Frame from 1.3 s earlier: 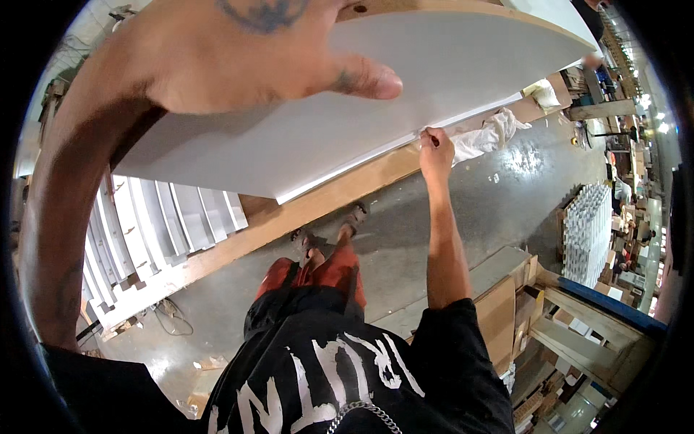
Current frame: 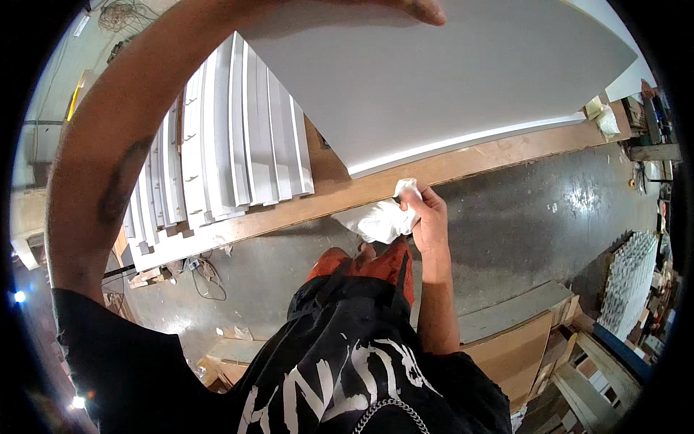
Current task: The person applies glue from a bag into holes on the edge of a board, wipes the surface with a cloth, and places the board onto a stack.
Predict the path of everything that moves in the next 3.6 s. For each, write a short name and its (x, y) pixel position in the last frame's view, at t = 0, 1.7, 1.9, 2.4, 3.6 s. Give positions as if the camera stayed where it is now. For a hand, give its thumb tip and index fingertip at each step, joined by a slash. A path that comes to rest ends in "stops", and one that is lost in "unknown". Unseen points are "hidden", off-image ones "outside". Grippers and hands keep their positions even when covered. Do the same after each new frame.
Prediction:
white laminated board with edge holes: (434, 76) (466, 93) (496, 107) (530, 93) (531, 106)
white wiping cloth: (382, 219) (388, 229) (506, 251) (649, 120) (608, 51)
left hand: (447, 29)/outside (474, 69)/(466, 13) (497, 94)/(497, 24) (586, 16)/outside (536, 8)/(479, 2)
right hand: (408, 193)/(405, 184) (397, 198)/(397, 194) (587, 213)/(583, 206) unknown

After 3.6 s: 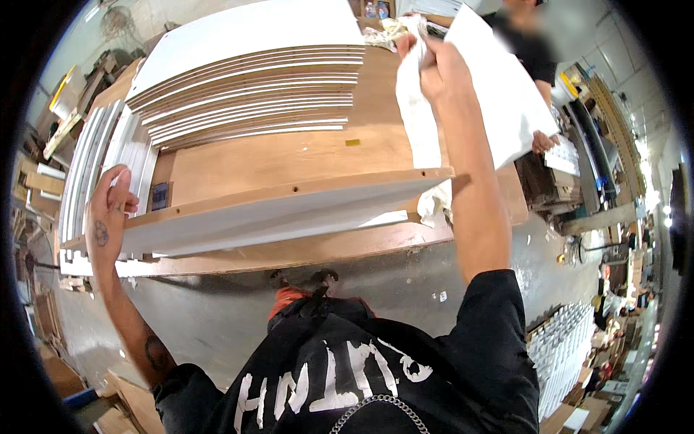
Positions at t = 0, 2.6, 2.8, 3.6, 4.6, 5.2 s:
white laminated board with edge holes: (287, 212) (263, 230) (263, 230) (258, 229) (241, 210) (184, 236)
white wiping cloth: (420, 119) (407, 165) (407, 165) (407, 165) (407, 165) hidden
pale yellow glue bag: (443, 198) (443, 198) (443, 198) (434, 193) (535, 226) (51, 203)
right hand: (428, 41)/(418, 36) (364, 134)/(377, 102) (367, 145)/(375, 111) (445, 183)/(450, 183) (582, 238)/(558, 133) (51, 185)/(75, 150)

